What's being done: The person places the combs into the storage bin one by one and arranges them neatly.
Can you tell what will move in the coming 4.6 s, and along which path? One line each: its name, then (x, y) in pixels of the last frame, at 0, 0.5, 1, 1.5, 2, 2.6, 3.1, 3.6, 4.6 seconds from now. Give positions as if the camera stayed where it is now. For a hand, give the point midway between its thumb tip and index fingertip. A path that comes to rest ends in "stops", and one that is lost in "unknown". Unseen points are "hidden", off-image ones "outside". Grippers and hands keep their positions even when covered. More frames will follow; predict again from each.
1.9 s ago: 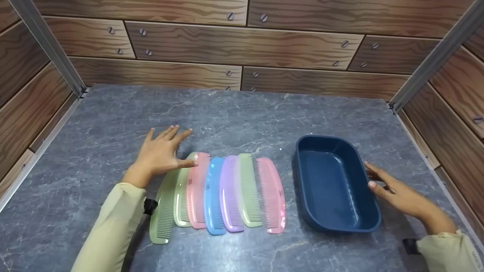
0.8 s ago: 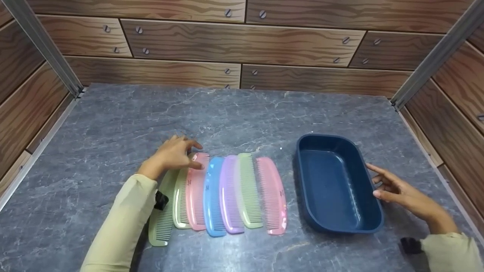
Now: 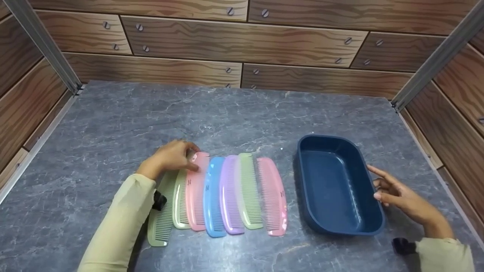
pink plastic comb: (197, 191) (196, 191) (196, 190) (195, 190) (195, 187) (199, 181) (209, 168) (230, 156) (292, 149)
left hand: (208, 164) (208, 163) (207, 164) (203, 162) (203, 159) (208, 150) (217, 137) (238, 125) (293, 118)

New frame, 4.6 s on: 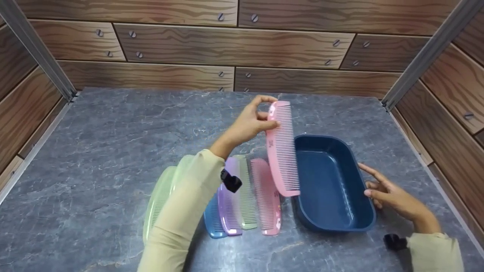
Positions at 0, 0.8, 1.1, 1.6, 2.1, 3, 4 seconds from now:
pink plastic comb: (282, 148) (309, 167) (310, 172) (311, 175) (310, 180) (308, 182) (317, 192)
left hand: (283, 119) (311, 137) (313, 142) (315, 146) (317, 152) (309, 154) (301, 150)

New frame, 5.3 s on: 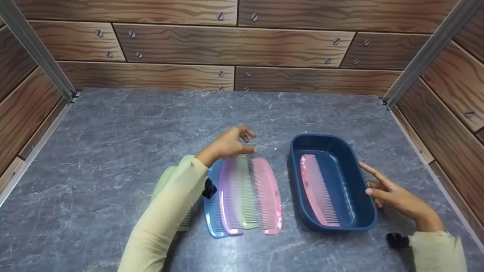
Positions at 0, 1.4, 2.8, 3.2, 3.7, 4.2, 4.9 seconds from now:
left hand: (263, 147) (244, 162) (237, 168) (236, 168) (237, 164) (238, 160) (243, 161)

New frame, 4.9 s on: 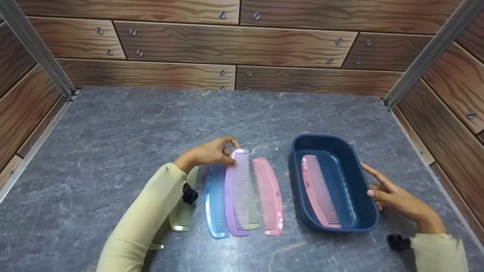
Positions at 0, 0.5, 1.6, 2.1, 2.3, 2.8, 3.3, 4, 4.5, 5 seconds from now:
purple plastic comb: (237, 193) (241, 189) (268, 159) (285, 155) (292, 156) (308, 159) (322, 166) (330, 173) (334, 175) (334, 176)
left hand: (244, 161) (248, 156) (269, 126) (283, 123) (291, 124) (304, 129) (318, 137) (325, 145) (330, 149) (330, 151)

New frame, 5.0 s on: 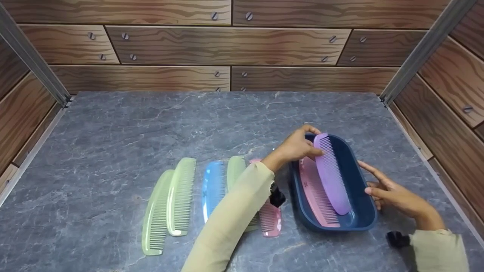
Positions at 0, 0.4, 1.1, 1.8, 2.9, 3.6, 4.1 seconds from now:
purple plastic comb: (331, 175) (334, 177) (337, 179) (338, 181) (329, 191) stops
left hand: (326, 149) (327, 151) (327, 151) (329, 152) (334, 159) (340, 176) (336, 187)

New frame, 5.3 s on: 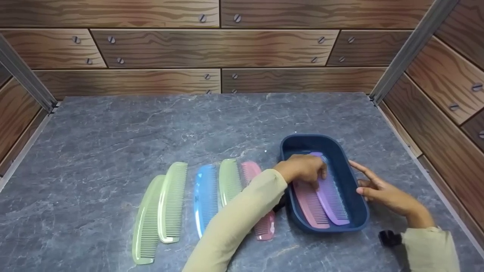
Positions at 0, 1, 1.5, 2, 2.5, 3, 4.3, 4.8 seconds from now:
left hand: (323, 187) (307, 188) (306, 190) (315, 185) (316, 175) (291, 164) (205, 153) (188, 161)

